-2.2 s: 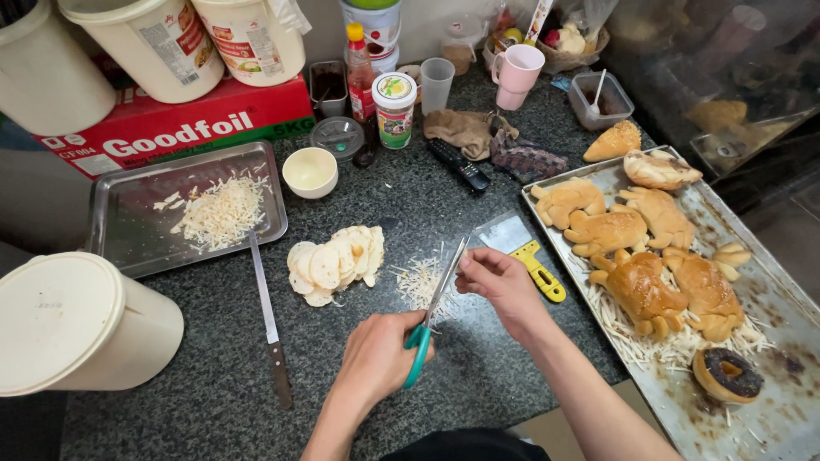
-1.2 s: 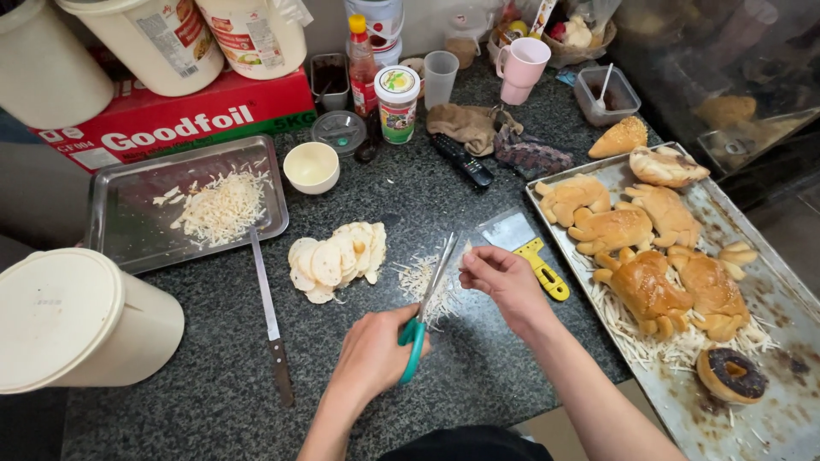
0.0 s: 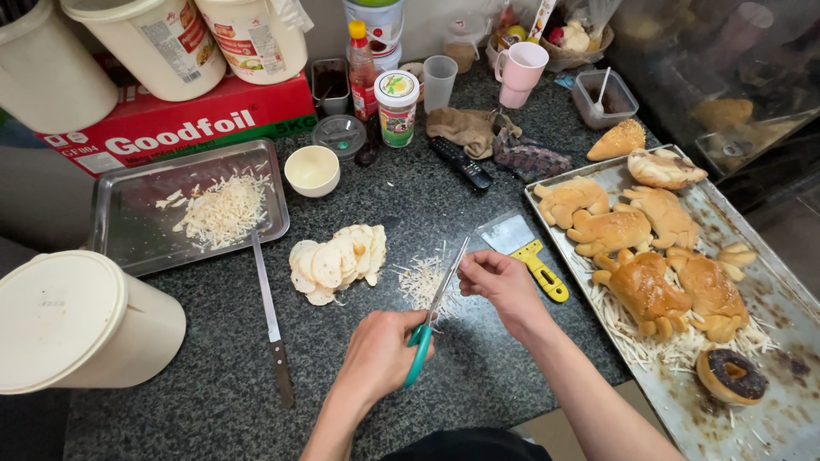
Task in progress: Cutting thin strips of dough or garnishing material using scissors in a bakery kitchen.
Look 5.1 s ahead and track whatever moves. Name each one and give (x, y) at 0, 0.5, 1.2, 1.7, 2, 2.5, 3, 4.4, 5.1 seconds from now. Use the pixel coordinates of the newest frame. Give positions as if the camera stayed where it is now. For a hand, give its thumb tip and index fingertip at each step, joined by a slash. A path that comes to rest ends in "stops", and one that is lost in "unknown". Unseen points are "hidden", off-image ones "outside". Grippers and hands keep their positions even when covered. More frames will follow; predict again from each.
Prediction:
left hand: (425, 350)/(433, 333) (425, 348)/(426, 330) (424, 351)/(433, 335) (423, 346)/(423, 324) (427, 348)/(425, 328) (424, 351)/(430, 346) (428, 345)/(426, 326) (421, 351)/(422, 350) (419, 342)/(415, 313)

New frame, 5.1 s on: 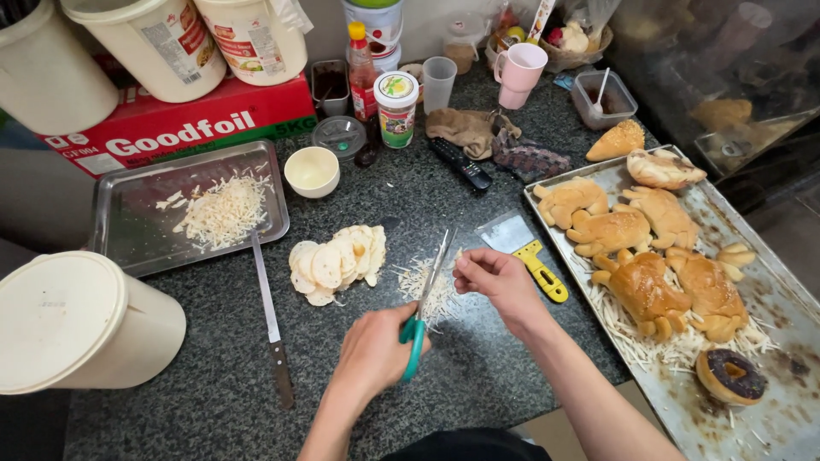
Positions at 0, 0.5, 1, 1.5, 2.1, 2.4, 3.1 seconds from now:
left hand: (419, 342)/(414, 313) (422, 350)/(423, 344) (425, 353)/(428, 353) (424, 347)/(425, 335) (428, 351)/(426, 350) (421, 343)/(418, 313) (425, 352)/(426, 354)

